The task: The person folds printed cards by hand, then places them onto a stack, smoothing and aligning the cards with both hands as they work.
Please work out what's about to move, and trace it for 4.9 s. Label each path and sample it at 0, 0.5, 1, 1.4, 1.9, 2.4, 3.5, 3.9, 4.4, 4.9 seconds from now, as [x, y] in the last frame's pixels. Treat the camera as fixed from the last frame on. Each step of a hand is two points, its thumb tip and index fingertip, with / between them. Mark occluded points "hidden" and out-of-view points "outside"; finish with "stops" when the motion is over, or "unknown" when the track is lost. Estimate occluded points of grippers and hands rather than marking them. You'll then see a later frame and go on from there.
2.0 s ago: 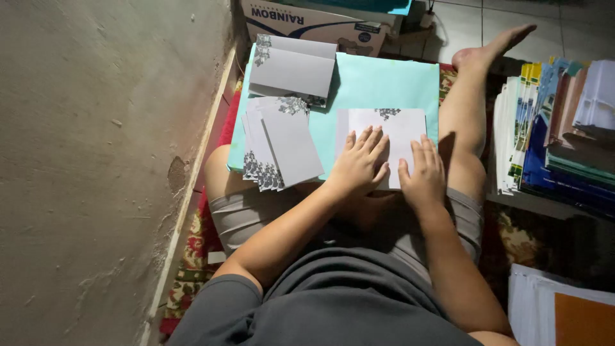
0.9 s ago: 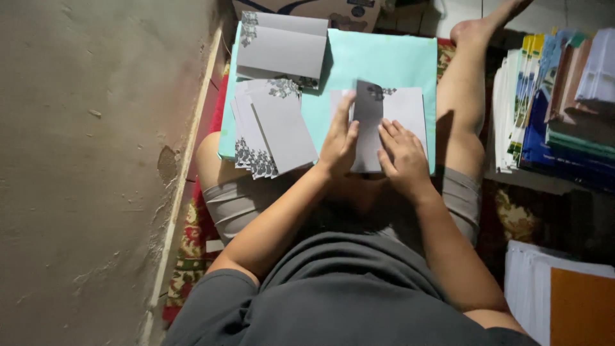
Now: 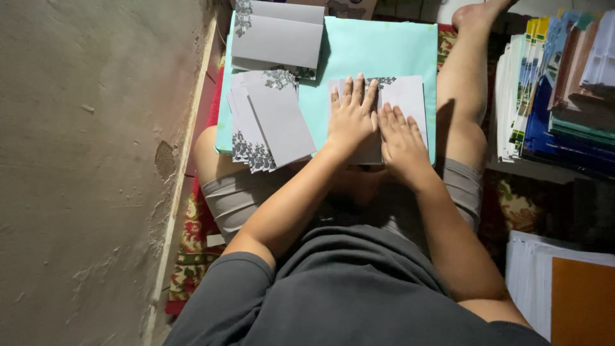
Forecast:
left hand: [374, 115]/[375, 83] [373, 110]/[368, 81] [374, 107]/[366, 79] [376, 109]/[375, 81] [378, 113]/[377, 85] [380, 100]/[379, 75] [374, 119]/[372, 89] stops
right hand: [385, 143]/[380, 112] [384, 140]/[379, 108] [386, 148]/[378, 112] [381, 111]/[380, 78] [385, 142]/[382, 112] [389, 148]/[384, 117] [384, 138]/[381, 109] [383, 113]/[378, 86] [382, 125]/[380, 97] [384, 151]/[379, 118]

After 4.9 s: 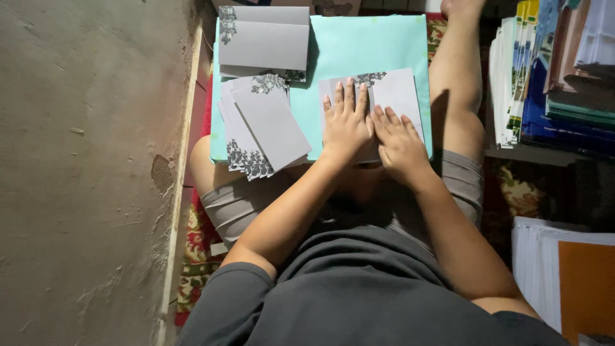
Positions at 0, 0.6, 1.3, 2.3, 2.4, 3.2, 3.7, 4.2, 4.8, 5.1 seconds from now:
grey floral printed card: [355, 118] [354, 119] [354, 124] [270, 128] stops
grey floral printed card: [397, 98] [397, 98] [397, 98] [397, 98] [397, 98] [368, 121] [354, 124] stops
left hand: [370, 116]/[364, 86] [368, 119]/[362, 88] [379, 173]/[382, 137] [381, 137]/[385, 118] [383, 152]/[384, 113] [379, 148]/[378, 110] [343, 119]/[334, 86] [375, 120]/[375, 87] [367, 111]/[367, 82] [367, 113]/[361, 81]
right hand: [380, 148]/[372, 116] [379, 129]/[372, 99] [390, 124]/[382, 104] [388, 123]/[385, 106] [391, 122]/[385, 107] [397, 134]/[397, 117] [374, 147]/[368, 138] [382, 152]/[373, 134] [380, 126]/[372, 97] [381, 130]/[375, 101]

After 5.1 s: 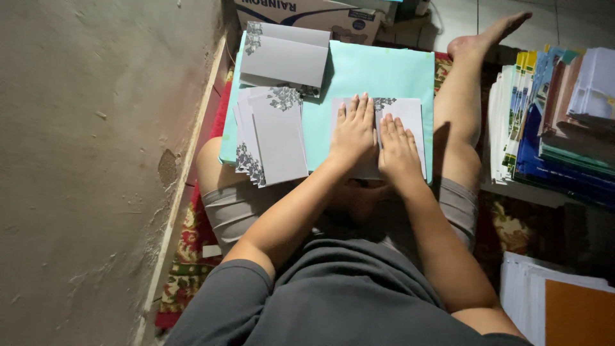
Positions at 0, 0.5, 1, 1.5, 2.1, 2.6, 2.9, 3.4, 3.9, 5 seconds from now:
left hand: [373, 131]/[370, 101] [373, 132]/[370, 101] [372, 131]/[369, 100] [373, 129]/[368, 99] [380, 128]/[387, 100] [372, 123]/[371, 97] [372, 124]/[370, 98] [371, 124]/[370, 99] [376, 128]/[376, 99] [377, 124]/[382, 100]
right hand: [385, 149]/[382, 121] [384, 155]/[382, 126] [384, 135]/[380, 108] [381, 132]/[379, 107] [387, 177]/[384, 146] [383, 139]/[374, 110] [383, 138]/[375, 108] [382, 128]/[379, 100] [381, 132]/[379, 103] [386, 172]/[382, 140]

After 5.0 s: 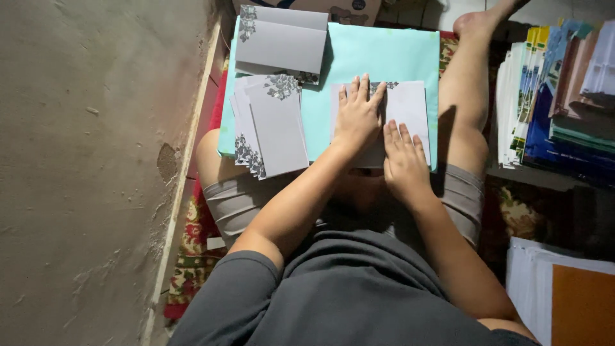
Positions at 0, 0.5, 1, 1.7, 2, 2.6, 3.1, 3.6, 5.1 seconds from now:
left hand: [379, 111]/[384, 85] [383, 106]/[380, 84] [382, 108]/[381, 86] [376, 109]/[374, 83] [375, 108]/[373, 82] [376, 109]/[373, 82] [371, 110]/[371, 83] [373, 112]/[373, 84] [382, 149]/[387, 121]
right hand: [389, 160]/[384, 127] [387, 135]/[383, 105] [387, 137]/[383, 106] [380, 115]/[380, 91] [384, 128]/[381, 101] [385, 141]/[380, 110] [384, 124]/[376, 93] [387, 147]/[383, 114] [405, 128]/[397, 107]

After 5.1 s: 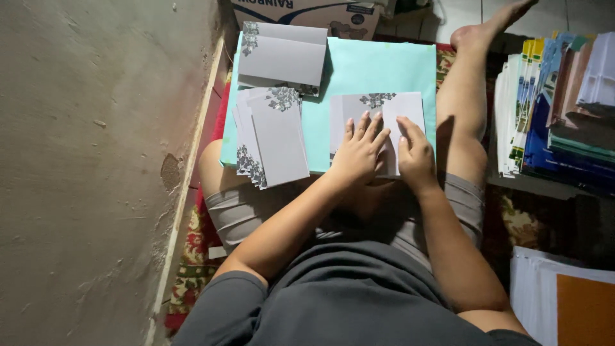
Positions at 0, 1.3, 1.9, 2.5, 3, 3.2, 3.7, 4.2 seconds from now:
grey floral printed card: [363, 135] [273, 129] stops
grey floral printed card: [403, 120] [403, 120] [403, 120] [403, 120] [386, 130] [381, 129] [378, 130] [371, 134]
left hand: [383, 159]/[388, 132] [306, 162]/[311, 142] [388, 155]/[394, 127] [390, 153]/[389, 120] [389, 148]/[384, 118] [394, 130]/[385, 118] [388, 128]/[385, 116] [373, 126]/[358, 92]
right hand: [405, 138]/[397, 118] [402, 141]/[394, 121] [398, 143]/[395, 125] [414, 146]/[430, 131] [414, 141]/[411, 128] [408, 147]/[403, 130] [442, 151]/[426, 121] [383, 151]/[379, 129]

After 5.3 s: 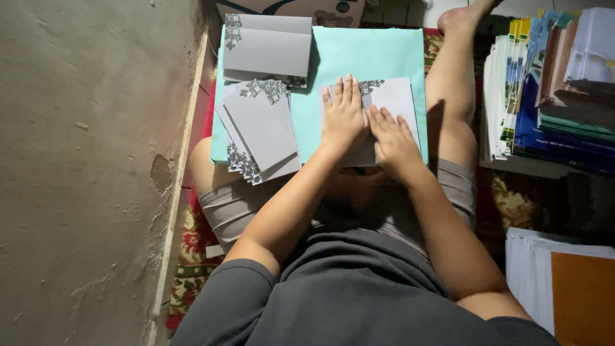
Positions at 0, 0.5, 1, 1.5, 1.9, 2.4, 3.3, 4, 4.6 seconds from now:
left hand: [363, 110]/[356, 81] [363, 111]/[357, 82] [366, 110]/[368, 83] [365, 111]/[364, 83] [366, 112]/[365, 82] [365, 110]/[364, 82] [366, 114]/[367, 84] [369, 137]/[367, 110] [367, 142]/[363, 111]
right hand: [379, 144]/[368, 113] [378, 155]/[370, 123] [376, 138]/[371, 108] [368, 113]/[367, 87] [379, 161]/[371, 129] [376, 148]/[372, 117] [378, 153]/[370, 124] [376, 130]/[370, 104] [377, 149]/[365, 121]

